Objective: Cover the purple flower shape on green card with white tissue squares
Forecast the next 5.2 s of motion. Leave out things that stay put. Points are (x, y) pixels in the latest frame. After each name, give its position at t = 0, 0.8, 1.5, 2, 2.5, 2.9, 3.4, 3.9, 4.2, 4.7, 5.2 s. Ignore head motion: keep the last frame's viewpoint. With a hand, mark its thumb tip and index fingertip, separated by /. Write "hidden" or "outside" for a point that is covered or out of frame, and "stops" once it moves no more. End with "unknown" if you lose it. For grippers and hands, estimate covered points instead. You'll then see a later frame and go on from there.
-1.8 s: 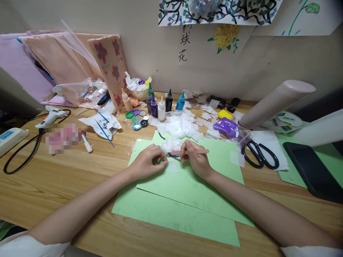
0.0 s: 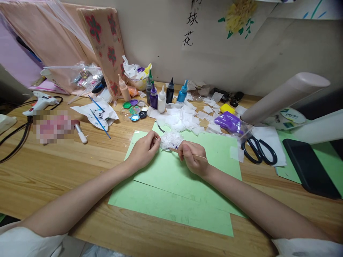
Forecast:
wooden sculpting stick: (189, 153) (192, 157) (199, 152) (198, 152) (201, 152) (197, 153) (200, 148) (201, 152) (202, 152) (203, 150) (202, 144)
white tissue square: hidden hidden (164, 122) (178, 157) (180, 148) (179, 146) hidden hidden hidden hidden hidden
white tissue square: hidden hidden hidden hidden hidden hidden hidden hidden (160, 116) (181, 166) (181, 152)
left hand: (160, 140)/(159, 142) (156, 132)/(156, 132) (161, 121)/(160, 124) (173, 155)/(172, 157) (175, 144)/(172, 146) (176, 142)/(172, 145) (160, 124)/(158, 126) (156, 115)/(156, 119) (155, 112)/(155, 116) (179, 159)/(177, 162) (175, 147)/(173, 149)
right hand: (183, 145)/(182, 159) (191, 148)/(189, 162) (200, 140)/(191, 157) (198, 140)/(193, 158) (202, 142)/(193, 156) (195, 143)/(189, 157) (199, 135)/(192, 152) (201, 139)/(194, 156) (203, 139)/(195, 155) (204, 135)/(198, 155) (206, 131)/(194, 146)

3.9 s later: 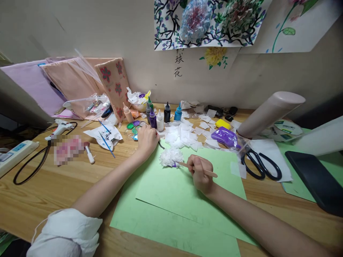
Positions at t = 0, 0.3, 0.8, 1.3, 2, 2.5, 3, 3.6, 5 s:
wooden sculpting stick: (197, 169) (198, 169) (199, 167) (197, 161) (196, 174) (194, 164) (202, 171) (195, 161) (208, 163)
white tissue square: hidden (160, 135) (179, 183) (180, 169) (181, 160) hidden hidden hidden hidden
left hand: (156, 134)/(156, 137) (155, 132)/(155, 135) (177, 176)/(175, 180) (174, 165)/(173, 166) (176, 157)/(172, 157) (174, 157)/(173, 158) (173, 156)/(172, 158) (172, 156)/(172, 158) (152, 145)/(151, 147)
right hand: (195, 156)/(191, 173) (197, 156)/(192, 172) (198, 152)/(196, 172) (199, 148)/(191, 163) (190, 164)/(190, 177) (189, 153)/(188, 167) (197, 159)/(196, 175) (192, 149)/(189, 164) (207, 148)/(205, 165)

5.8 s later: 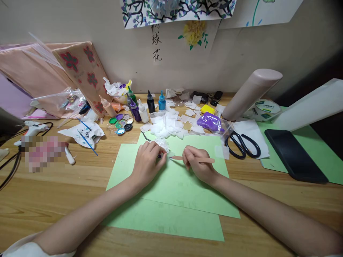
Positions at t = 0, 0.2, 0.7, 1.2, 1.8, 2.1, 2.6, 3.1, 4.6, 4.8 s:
wooden sculpting stick: (193, 159) (188, 161) (188, 161) (184, 162) (186, 160) (192, 159) (192, 159) (193, 161) (183, 168) (184, 165)
left hand: (165, 153)/(163, 154) (165, 151)/(163, 153) (153, 144)/(155, 149) (151, 144)/(154, 149) (151, 144)/(154, 149) (148, 134)/(149, 136) (156, 131)/(154, 131) (156, 134)/(157, 135) (143, 145)/(146, 146) (149, 149)/(152, 151)
right hand: (183, 149)/(188, 165) (178, 153)/(185, 167) (178, 153)/(182, 165) (174, 155)/(180, 166) (176, 151)/(182, 165) (186, 148)/(188, 164) (186, 148)/(187, 164) (188, 152)/(187, 165) (176, 164)/(178, 173) (176, 161)/(179, 170)

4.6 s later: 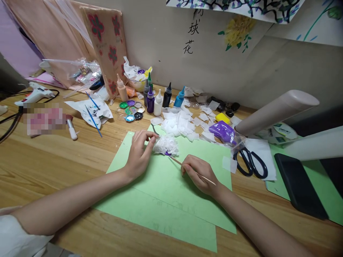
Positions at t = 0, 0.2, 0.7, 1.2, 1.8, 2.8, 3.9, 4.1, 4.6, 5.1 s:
wooden sculpting stick: (192, 171) (194, 168) (193, 160) (195, 171) (190, 167) (190, 156) (202, 153) (202, 152) (204, 153) (196, 164)
white tissue square: hidden hidden hidden hidden hidden hidden (155, 120) (156, 120) (154, 119) (175, 161)
left hand: (154, 138)/(157, 139) (160, 143)/(162, 146) (173, 159)/(172, 160) (171, 148)/(169, 150) (162, 138)/(164, 141) (156, 136)/(159, 140) (150, 119)/(150, 121) (150, 118)/(150, 120) (152, 113)/(152, 116) (173, 161)/(169, 165)
right hand: (185, 165)/(184, 174) (186, 162)/(185, 172) (184, 156)/(183, 162) (188, 164)/(184, 172) (180, 159)/(179, 166) (182, 149)/(180, 162) (203, 139)/(190, 154) (203, 139)/(190, 153) (206, 140)/(191, 154) (191, 154)/(183, 167)

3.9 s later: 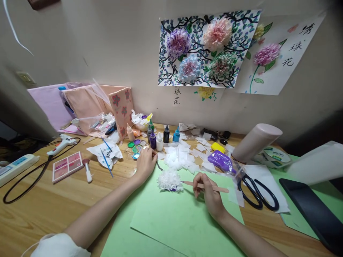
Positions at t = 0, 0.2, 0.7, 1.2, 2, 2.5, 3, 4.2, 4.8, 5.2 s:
wooden sculpting stick: (205, 186) (205, 186) (206, 186) (201, 199) (213, 202) (202, 203) (198, 196) (204, 194) stops
white tissue square: (160, 156) (160, 156) (159, 156) (181, 197) (180, 188) (179, 188) hidden hidden hidden hidden
left hand: (156, 155)/(155, 157) (156, 154)/(156, 156) (157, 152)/(157, 154) (179, 197)/(176, 202) (174, 184)/(174, 187) (174, 183)/(174, 186) (180, 198)/(177, 203) (186, 213)/(180, 223) unknown
right hand: (202, 173)/(194, 188) (202, 173)/(194, 187) (204, 174)/(196, 188) (194, 188)/(190, 203) (209, 188)/(202, 205) (196, 194)/(192, 207) (190, 188)/(189, 200) (199, 181)/(192, 196) (202, 181)/(193, 196) (202, 181)/(194, 196)

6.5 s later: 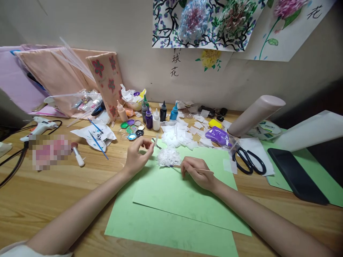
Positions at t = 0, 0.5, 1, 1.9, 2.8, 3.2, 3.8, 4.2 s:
wooden sculpting stick: (196, 168) (193, 172) (195, 173) (188, 181) (188, 180) (175, 163) (191, 179) (187, 177)
white tissue square: (155, 142) (172, 175) (168, 169) hidden hidden hidden hidden hidden
left hand: (153, 144)/(152, 148) (167, 175)/(167, 177) (162, 166)/(160, 168) (161, 165)/(157, 169) (160, 158)/(155, 169) stops
right hand: (184, 162)/(184, 175) (179, 168)/(181, 178) (186, 169)/(185, 179) (175, 177)/(176, 182) (172, 172)/(174, 180) (162, 158)/(168, 169) (180, 168)/(182, 184) (174, 169)/(177, 181)

